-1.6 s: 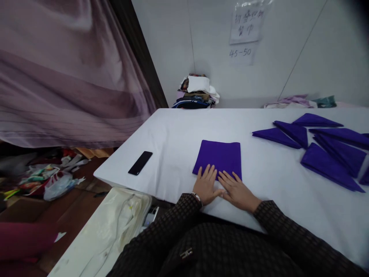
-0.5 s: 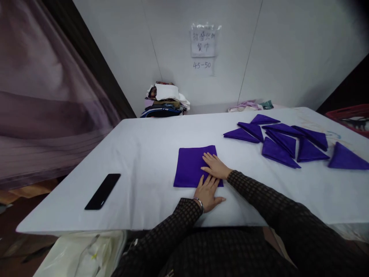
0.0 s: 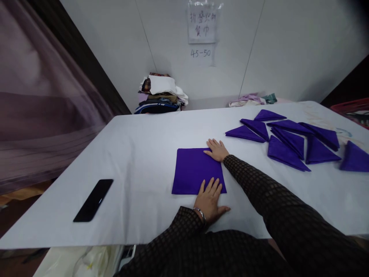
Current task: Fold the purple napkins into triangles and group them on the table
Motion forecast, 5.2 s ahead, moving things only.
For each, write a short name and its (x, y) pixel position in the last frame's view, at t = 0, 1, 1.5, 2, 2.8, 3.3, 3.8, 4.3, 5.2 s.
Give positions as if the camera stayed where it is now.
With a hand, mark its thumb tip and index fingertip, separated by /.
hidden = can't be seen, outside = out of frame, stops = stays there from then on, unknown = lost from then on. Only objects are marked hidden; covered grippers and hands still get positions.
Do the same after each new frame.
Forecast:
purple cloth napkin: (198, 170) (199, 171) (198, 170) (198, 170) (199, 169) (199, 170) (200, 172) (210, 175) (207, 171)
left hand: (230, 209)/(223, 185) (203, 207)/(197, 186) (191, 172)/(186, 161) (190, 155)/(183, 148) (179, 173)/(174, 164) (183, 178)/(172, 169) (184, 183)/(172, 172) (206, 204)/(194, 189) (231, 218)/(225, 191)
right hand: (204, 151)/(206, 142) (202, 178)/(201, 165) (198, 187)/(195, 171) (197, 201)/(193, 182) (197, 200)/(193, 182) unknown

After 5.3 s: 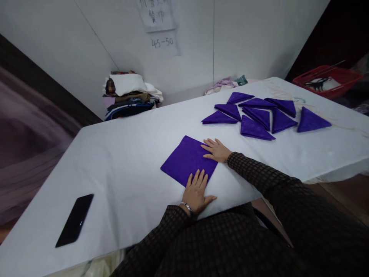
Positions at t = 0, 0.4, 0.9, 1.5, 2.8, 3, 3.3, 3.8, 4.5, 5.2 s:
purple cloth napkin: (189, 162) (189, 162) (193, 165) (193, 165) (193, 166) (193, 168) (195, 161) (195, 164) (194, 179) (197, 174)
left hand: (215, 198)/(208, 175) (208, 186)/(202, 168) (192, 170)/(182, 159) (192, 169)/(182, 158) (169, 164)/(167, 166) (169, 171)/(166, 173) (180, 178)/(173, 170) unknown
right hand: (203, 157)/(201, 146) (191, 155)/(190, 143) (185, 148)/(185, 138) (209, 149)/(206, 144) (217, 154)/(215, 148) (214, 150)/(212, 148) (202, 137)/(199, 133) (193, 194)/(183, 182) (198, 182)/(198, 184) (197, 160)/(196, 158)

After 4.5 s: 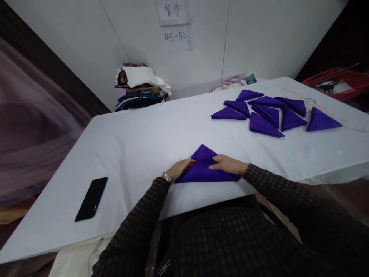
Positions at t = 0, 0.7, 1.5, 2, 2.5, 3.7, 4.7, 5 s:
purple cloth napkin: (205, 168) (205, 165) (205, 163) (204, 164) (204, 163) stops
left hand: (192, 158)/(198, 163) (189, 163)/(188, 166) (188, 163)/(185, 159) (185, 165)/(182, 158) (210, 164)/(204, 151) stops
right hand: (209, 170)/(208, 172) (207, 152)/(206, 150) (205, 148)/(201, 143) (204, 148)/(201, 143) (204, 148)/(202, 140) (236, 166)/(233, 154) (238, 164)/(239, 168) (238, 165)/(241, 168)

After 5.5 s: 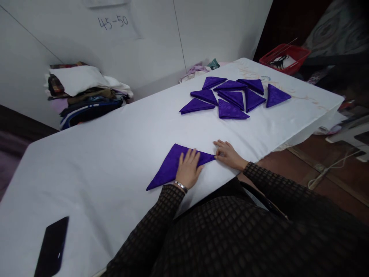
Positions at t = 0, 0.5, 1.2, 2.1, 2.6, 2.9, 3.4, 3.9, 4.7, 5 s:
left hand: (202, 166)/(199, 154) (213, 173)/(210, 158) (211, 172)/(212, 157) (184, 170)/(177, 158) (163, 176)/(160, 170) (157, 187)/(157, 182) (165, 189)/(164, 190) (161, 189)/(163, 190) (188, 165)/(179, 153) unknown
right hand: (215, 157)/(217, 158) (220, 154)/(218, 154) (194, 171)/(192, 154) (198, 174)/(195, 156) (200, 172)/(196, 155) (204, 161)/(198, 147) (204, 161)/(198, 147) (203, 161)/(196, 147) (202, 161)/(196, 147) (198, 163)/(192, 148)

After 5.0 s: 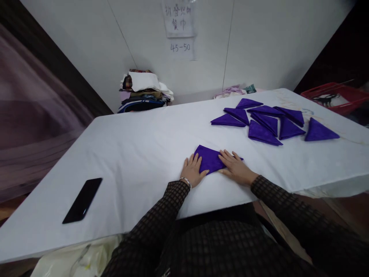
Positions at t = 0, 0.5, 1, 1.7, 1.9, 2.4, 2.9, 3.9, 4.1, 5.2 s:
purple cloth napkin: (206, 160) (206, 159) (208, 159) (208, 159) (208, 161) (210, 166) (215, 173) (220, 163) stops
right hand: (218, 171)/(216, 156) (198, 173)/(197, 156) (228, 162)/(226, 150) (206, 174)/(200, 167) (201, 176)/(197, 170) (214, 175)/(207, 173) (214, 197)/(204, 194) (233, 157)/(233, 155) (233, 156)/(234, 152) (235, 155)/(235, 147)

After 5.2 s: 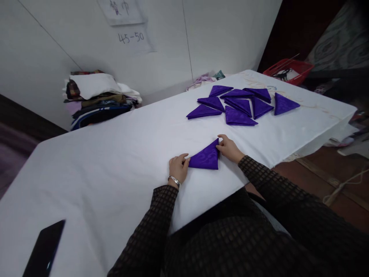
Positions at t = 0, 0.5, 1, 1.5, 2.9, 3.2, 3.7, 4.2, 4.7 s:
left hand: (189, 158)/(189, 155) (191, 158)/(190, 158) (190, 158)/(190, 160) (190, 158)/(190, 160) (184, 165)/(184, 164) (183, 164)/(184, 166) (215, 166)/(211, 152) (214, 166)/(211, 152) (215, 169)/(208, 152)
right hand: (218, 146)/(216, 137) (218, 146)/(217, 137) (217, 146)/(217, 138) (217, 146)/(216, 141) (217, 145)/(215, 142) (217, 145)/(215, 142) (216, 145)/(216, 142) (196, 161)/(192, 147) (203, 148)/(200, 137)

